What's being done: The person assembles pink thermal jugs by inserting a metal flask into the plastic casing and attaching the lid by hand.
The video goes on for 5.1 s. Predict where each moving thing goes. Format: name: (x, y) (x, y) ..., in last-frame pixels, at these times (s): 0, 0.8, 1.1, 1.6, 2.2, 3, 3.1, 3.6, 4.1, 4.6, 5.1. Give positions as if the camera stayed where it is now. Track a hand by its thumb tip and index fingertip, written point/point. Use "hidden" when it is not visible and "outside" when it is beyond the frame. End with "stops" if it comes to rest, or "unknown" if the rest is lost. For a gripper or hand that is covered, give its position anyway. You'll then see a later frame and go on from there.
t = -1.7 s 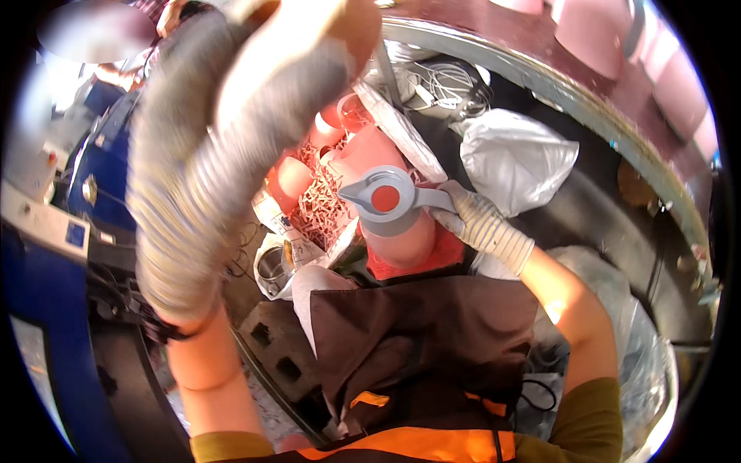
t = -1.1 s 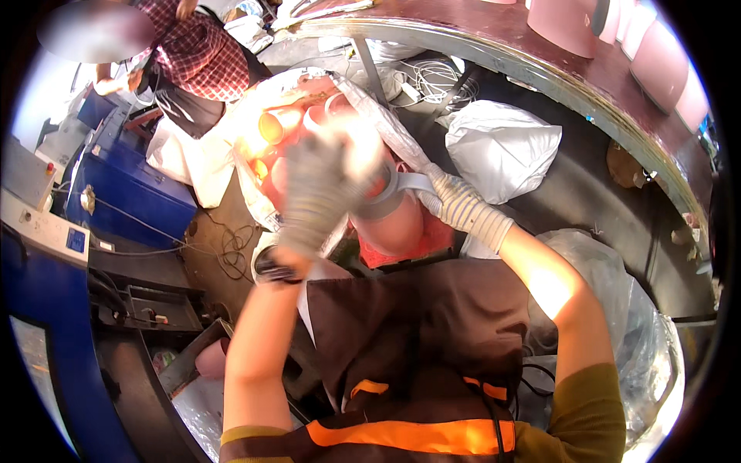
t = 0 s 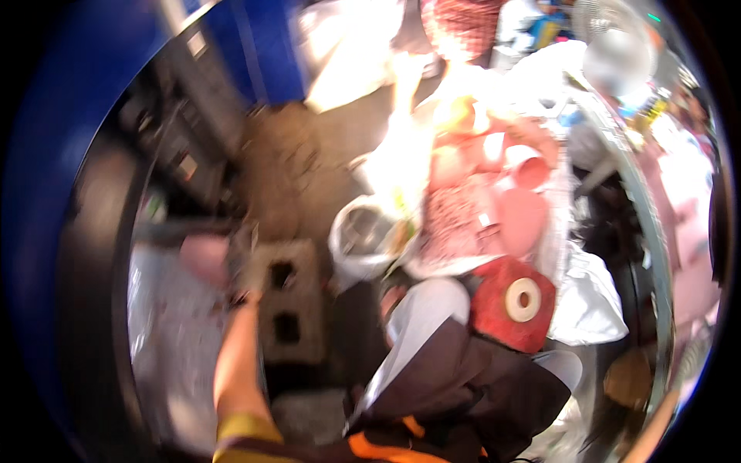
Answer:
pink jug casing: (208, 259) (371, 268) (487, 336) (441, 435) (476, 411) (448, 416) (457, 408) (456, 412) (464, 402) (475, 426) (482, 422)
grey jug top with handle: hidden hidden hidden hidden hidden hidden hidden hidden hidden (538, 374) (517, 366)
left hand: (268, 249)/(248, 230) (342, 322)/(343, 298) (459, 284)/(468, 278) (502, 425)/(493, 412) (492, 418)/(493, 412) (503, 414)/(511, 408) (513, 395)/(516, 388) (511, 378)/(511, 376) (489, 363)/(499, 359) (502, 364)/(514, 364) (508, 333)/(523, 342)

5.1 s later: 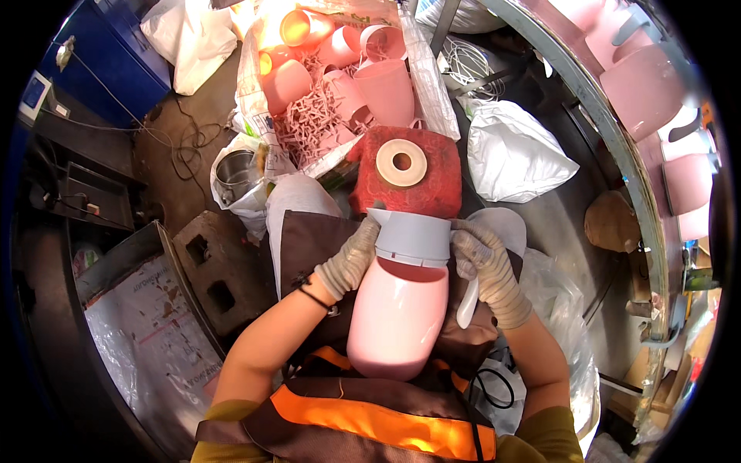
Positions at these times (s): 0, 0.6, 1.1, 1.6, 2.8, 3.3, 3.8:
wooden ring block: (401, 162) (401, 162) (401, 162) (401, 162) (364, 287) (395, 117) hidden
pink jug casing: (397, 318) (402, 314) (405, 314) (398, 324) (415, 327) (428, 175) (429, 176)
grey jug top with handle: (415, 237) (431, 234) (423, 242) (416, 253) (454, 267) (451, 134) (447, 134)
left hand: (375, 202)/(411, 207) (382, 213)/(415, 225) (384, 216)/(418, 224) (410, 263)/(418, 239) (365, 283)/(377, 288) (398, 119)/(400, 121) (532, 31)/outside
right hand: (461, 235)/(448, 228) (480, 237)/(465, 237) (462, 240)/(456, 230) (450, 255)/(446, 241) (466, 319)/(483, 263) (461, 177)/(483, 126) (480, 161)/(486, 143)

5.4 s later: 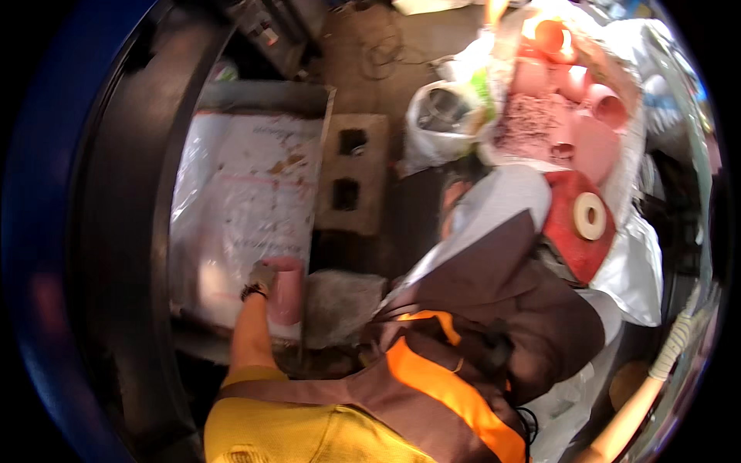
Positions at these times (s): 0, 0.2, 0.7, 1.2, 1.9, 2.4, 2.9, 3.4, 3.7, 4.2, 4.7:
pink jug casing: (285, 289) (278, 290) (475, 196) (505, 301) (497, 286) (538, 330) (529, 335) (530, 332) (526, 326) (530, 330) (539, 347)
pink plastic sprue: hidden hidden hidden (566, 265) (664, 359) hidden hidden hidden hidden hidden hidden
left hand: (268, 266)/(263, 265) (255, 266)/(252, 258) (409, 150)/(421, 112) (545, 246)/(513, 257) (520, 229)/(480, 233) (558, 298)/(554, 295) (571, 299)/(571, 296) (566, 288)/(566, 287) (560, 280)/(565, 279) (569, 274)/(557, 282) (599, 348)/(604, 334)

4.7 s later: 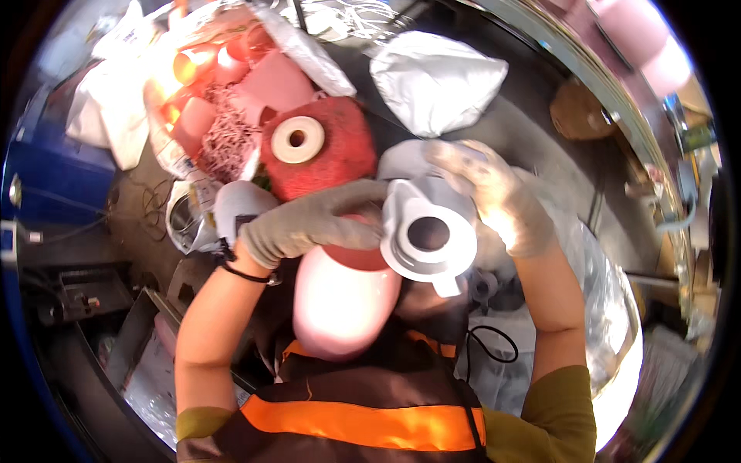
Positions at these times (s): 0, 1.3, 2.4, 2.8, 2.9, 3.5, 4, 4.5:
wooden ring block: (298, 139) (298, 139) (300, 137) (267, 243) (293, 269) (257, 131) (223, 86) (279, 61)
pink jug casing: (345, 295) (322, 293) (330, 299) (339, 305) (340, 307) (292, 202) (282, 143) (302, 152)
grey jug top with handle: (428, 234) (322, 208) (316, 229) (343, 233) (345, 240) (327, 136) (283, 102) (319, 112)
left hand: (376, 232)/(395, 195) (260, 208)/(315, 201) (313, 168)/(299, 145) (267, 237)/(288, 238) (285, 263)/(313, 260) (252, 140)/(279, 131) (214, 86)/(232, 87) (306, 90)/(282, 55)
right hand: (449, 163)/(431, 172) (362, 188)/(355, 192) (350, 242)/(354, 221) (377, 273)/(385, 223) (384, 286)/(393, 232) (357, 202)/(382, 125) (316, 136)/(327, 89) (337, 109)/(334, 84)

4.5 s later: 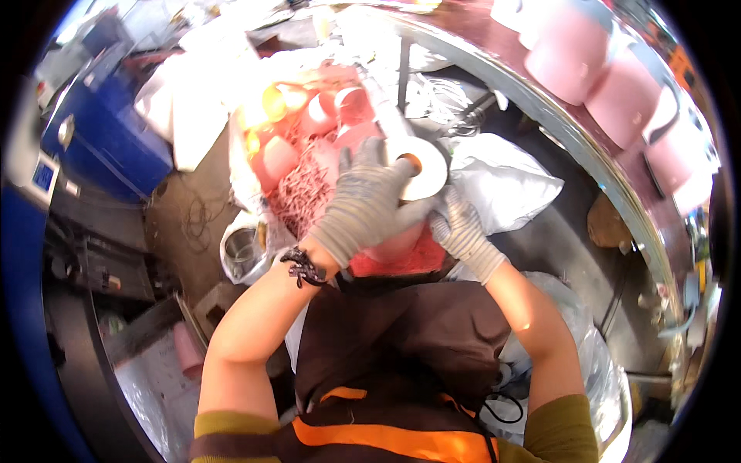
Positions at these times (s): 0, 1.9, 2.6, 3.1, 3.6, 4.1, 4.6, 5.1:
wooden ring block: (415, 169) (383, 222) stops
pink jug casing: (189, 350) (189, 340) (216, 321) (271, 340) (247, 317) (383, 321) (404, 347) (404, 359)
pink plastic sprue: hidden hidden (221, 315) (274, 332) hidden hidden hidden hidden
left hand: (430, 203)/(413, 161) (190, 336)/(187, 340) (173, 327)/(183, 316) (269, 330)/(269, 309) (203, 288)/(204, 280) (366, 298)/(376, 282) (403, 292)/(399, 301) (406, 312)/(405, 313)
right hand: (432, 212)/(435, 189) (565, 148)/(577, 119) (246, 330)/(239, 306) (276, 346)/(279, 335) (236, 314)/(218, 239) (390, 352)/(409, 333) (519, 363)/(521, 359) (481, 390)/(488, 387)

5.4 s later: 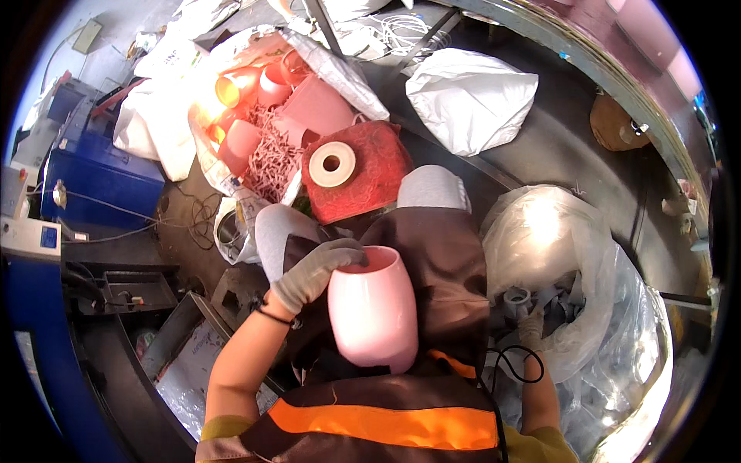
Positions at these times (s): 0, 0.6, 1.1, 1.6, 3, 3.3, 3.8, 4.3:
pink jug casing: (373, 309) (367, 306) (366, 308) (356, 307) (354, 308) (366, 301) (361, 302) (361, 308)
grey jug top with handle: (518, 303) (478, 202) (361, 228) (405, 177) (384, 186) (369, 205) (362, 228) (358, 238)
left hand: (354, 267)/(364, 257) (339, 262)/(359, 239) (326, 233)/(360, 225) (333, 265)/(358, 252) (337, 265)/(360, 247) (343, 260)/(369, 238) (323, 245)/(353, 231) (328, 247)/(361, 228)
right hand: (519, 313)/(529, 303) (515, 244)/(516, 213) (385, 212)/(383, 207) (442, 180)/(435, 168) (409, 180)/(402, 175) (398, 192)/(391, 187) (383, 210)/(380, 200) (389, 227)/(379, 211)

